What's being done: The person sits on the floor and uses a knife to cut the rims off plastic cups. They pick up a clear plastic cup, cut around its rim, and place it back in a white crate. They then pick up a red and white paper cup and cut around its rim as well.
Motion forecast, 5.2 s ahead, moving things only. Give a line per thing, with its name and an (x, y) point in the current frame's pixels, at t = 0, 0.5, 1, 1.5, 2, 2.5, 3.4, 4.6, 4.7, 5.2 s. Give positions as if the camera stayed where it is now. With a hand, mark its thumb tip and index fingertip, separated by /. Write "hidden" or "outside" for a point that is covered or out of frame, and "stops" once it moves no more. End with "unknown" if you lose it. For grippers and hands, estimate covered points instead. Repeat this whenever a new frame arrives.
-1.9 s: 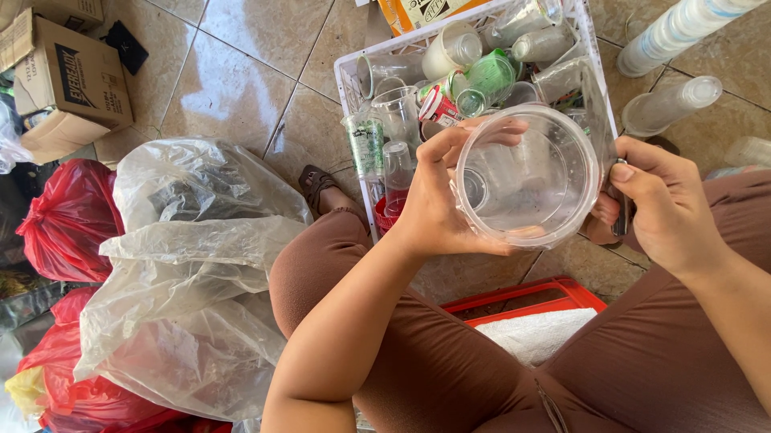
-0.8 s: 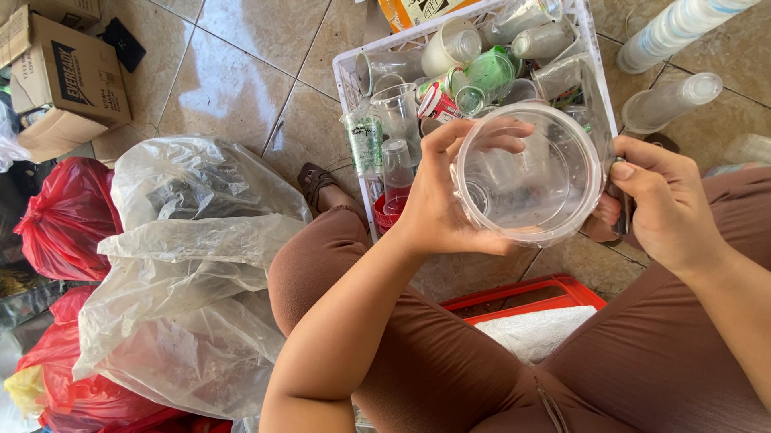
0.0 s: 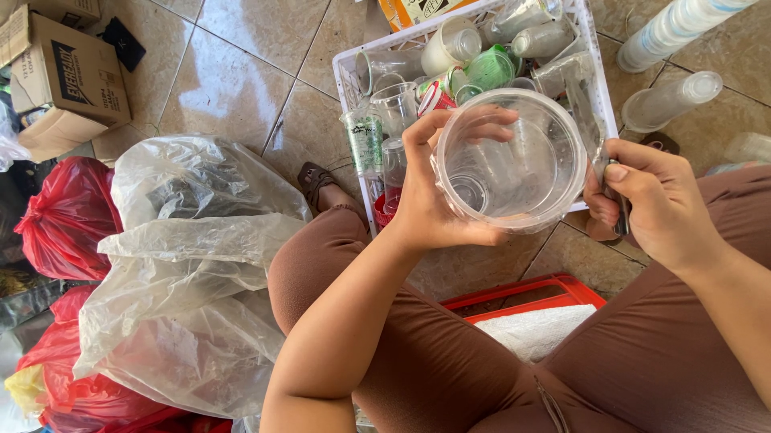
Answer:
large clear plastic cup: (506, 164) (485, 147) (478, 143) (448, 123) (462, 123) (486, 131) (510, 149) (466, 124) (466, 124) (474, 142)
kitchen knife: (600, 150) (588, 159) (586, 157) (576, 163) (580, 155) (589, 149) (601, 141) (571, 158) stops
left hand: (515, 227)/(455, 117) (504, 217)/(424, 106) (501, 208)/(420, 106) (483, 172)/(384, 89) (479, 173)/(395, 69) (498, 172)/(432, 73) (529, 195)/(460, 102) (489, 152)/(406, 85) (489, 153)/(406, 85) (472, 152)/(408, 68)
right hand: (615, 175)/(595, 190) (605, 178)/(591, 194) (606, 177)/(589, 187) (598, 182)/(586, 193) (601, 178)/(587, 183) (603, 169)/(589, 181) (610, 161)/(596, 176) (591, 175)/(586, 193) stops

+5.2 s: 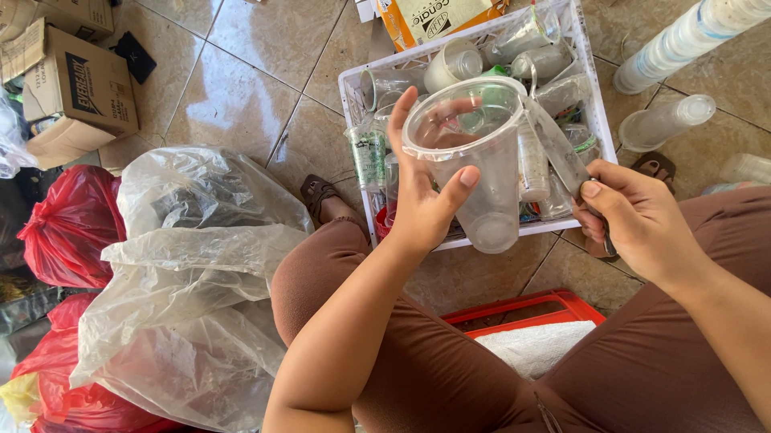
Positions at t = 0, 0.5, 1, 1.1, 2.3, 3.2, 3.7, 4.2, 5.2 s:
large clear plastic cup: (476, 159) (494, 163) (512, 174) (512, 173) (473, 155) (500, 175) (514, 183) (511, 176) (480, 168)
kitchen knife: (572, 173) (585, 166) (598, 164) (597, 163) (573, 167) (585, 157) (597, 154) (594, 148) (567, 168)
left hand: (474, 169)/(413, 87) (504, 181)/(437, 85) (526, 201)/(464, 99) (528, 201)/(467, 100) (473, 163)/(418, 84) (497, 183)/(454, 105) (517, 199)/(474, 113) (520, 193)/(464, 112) (487, 157)/(424, 99)
right hand: (590, 191)/(587, 211) (598, 183)/(581, 195) (607, 177)/(591, 191) (608, 176)/(592, 190) (589, 187)/(585, 205) (594, 173)/(583, 191) (602, 166)/(589, 185) (603, 165)/(590, 184) (578, 182)/(574, 202)

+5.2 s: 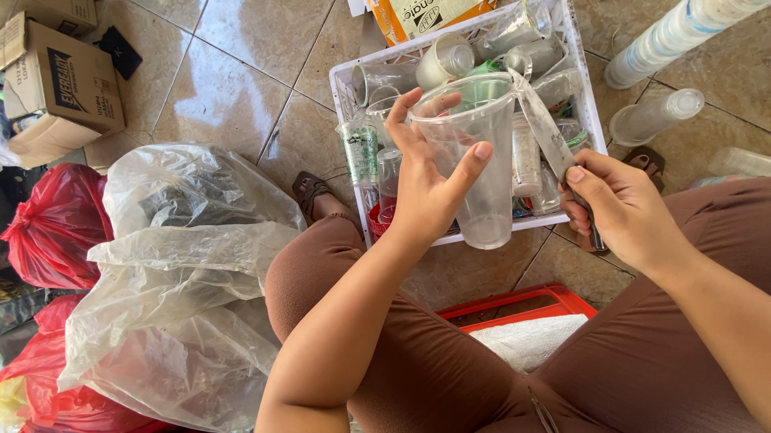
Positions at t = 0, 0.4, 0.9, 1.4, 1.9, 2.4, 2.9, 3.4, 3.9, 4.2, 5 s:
large clear plastic cup: (475, 161) (477, 168) (489, 164) (516, 174) (528, 166) (504, 157) (473, 147) (482, 163) (501, 162) (509, 163) (512, 161)
kitchen knife: (561, 161) (563, 161) (569, 157) (591, 138) (607, 131) (587, 145) (565, 154) (569, 152) (585, 144) (595, 141) (594, 143)
left hand: (482, 150)/(418, 91) (463, 144)/(408, 88) (491, 157)/(439, 86) (532, 190)/(499, 105) (546, 204)/(521, 122) (530, 180)/(487, 102) (506, 155)/(400, 73) (493, 163)/(423, 77) (523, 207)/(500, 114) (529, 213)/(509, 115) (532, 212)/(508, 118)
right hand: (573, 175)/(569, 195) (573, 174)/(564, 194) (580, 169)/(569, 188) (599, 158)/(583, 177) (612, 153)/(593, 169) (593, 165)/(579, 182) (576, 172)/(569, 188) (578, 170)/(565, 188) (592, 165)/(576, 179) (600, 163)/(582, 180) (599, 163)/(581, 180)

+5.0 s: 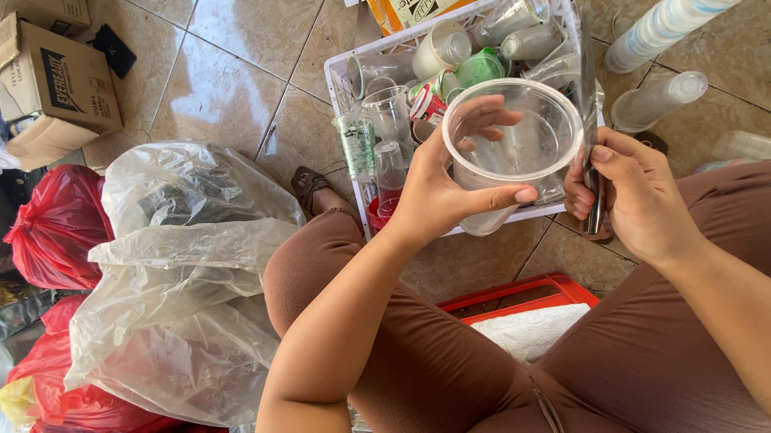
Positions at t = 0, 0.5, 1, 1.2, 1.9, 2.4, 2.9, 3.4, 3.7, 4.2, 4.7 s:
large clear plastic cup: (506, 150) (498, 142) (471, 124) (464, 121) (486, 139) (513, 154) (509, 151) (497, 143) (485, 137) (459, 125) (459, 122)
kitchen knife: (590, 130) (586, 133) (569, 146) (563, 144) (583, 139) (596, 134) (590, 133) (583, 134) (578, 140) (562, 148) (562, 146)
left hand: (528, 202)/(501, 106) (521, 197)/(490, 97) (502, 172)/(458, 81) (500, 165)/(446, 77) (501, 181)/(460, 78) (531, 217)/(482, 100) (529, 208)/(482, 96) (526, 195)/(467, 88) (516, 187)/(453, 80) (492, 165)/(425, 74) (496, 169)/(421, 72)
right hand: (596, 150)/(578, 168) (592, 153)/(575, 176) (582, 166)/(573, 180) (581, 165)/(574, 181) (592, 156)/(578, 172) (605, 153)/(586, 169) (599, 155)/(580, 166) (592, 157)/(576, 177) (589, 160)/(573, 175) (580, 168)/(568, 188) (581, 163)/(574, 184)

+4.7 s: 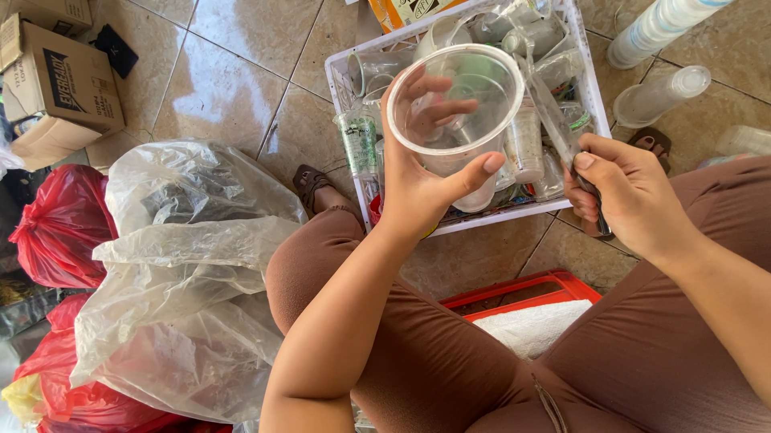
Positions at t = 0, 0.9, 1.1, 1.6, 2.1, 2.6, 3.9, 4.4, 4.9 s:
large clear plastic cup: (459, 120) (497, 140) (493, 138) (478, 134) (442, 125) (515, 159) (475, 101) (660, 101) (770, 101)
kitchen knife: (563, 144) (581, 132) (578, 132) (573, 137) (558, 143) (598, 130) (586, 111) (751, 74) outside
left hand: (497, 167)/(421, 71) (520, 191)/(462, 80) (520, 185)/(455, 79) (508, 175)/(445, 77) (475, 138)/(407, 66) (542, 197)/(474, 98) (451, 126)/(393, 67) (406, 95)/(362, 72) (380, 90)/(363, 71)
right hand: (582, 162)/(575, 183) (595, 153)/(579, 172) (594, 152)/(578, 169) (588, 154)/(575, 172) (576, 163)/(566, 186) (570, 167)/(569, 159) (570, 132)/(535, 130) unknown

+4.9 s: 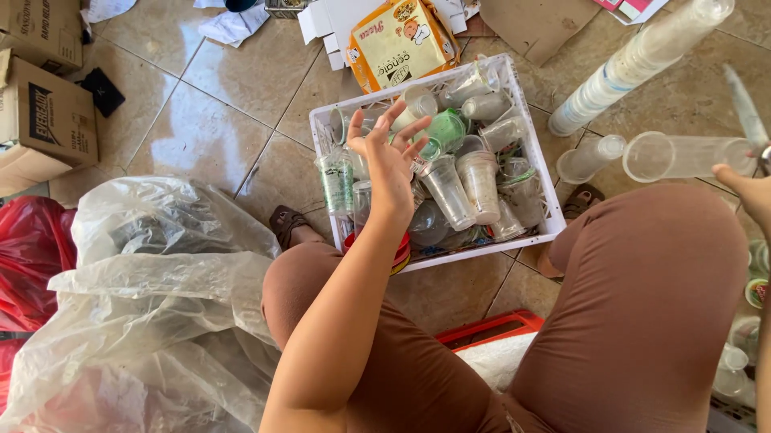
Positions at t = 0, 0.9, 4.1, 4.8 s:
kitchen knife: (750, 120) (699, 130) hidden (526, 215)
left hand: (382, 126)/(364, 110) (398, 128)/(387, 101) (489, 233)/(487, 233) (482, 230)/(470, 231)
right hand: (722, 164)/(747, 155) (683, 163)/(695, 163) (595, 107)/(585, 102) (510, 219)/(517, 220)

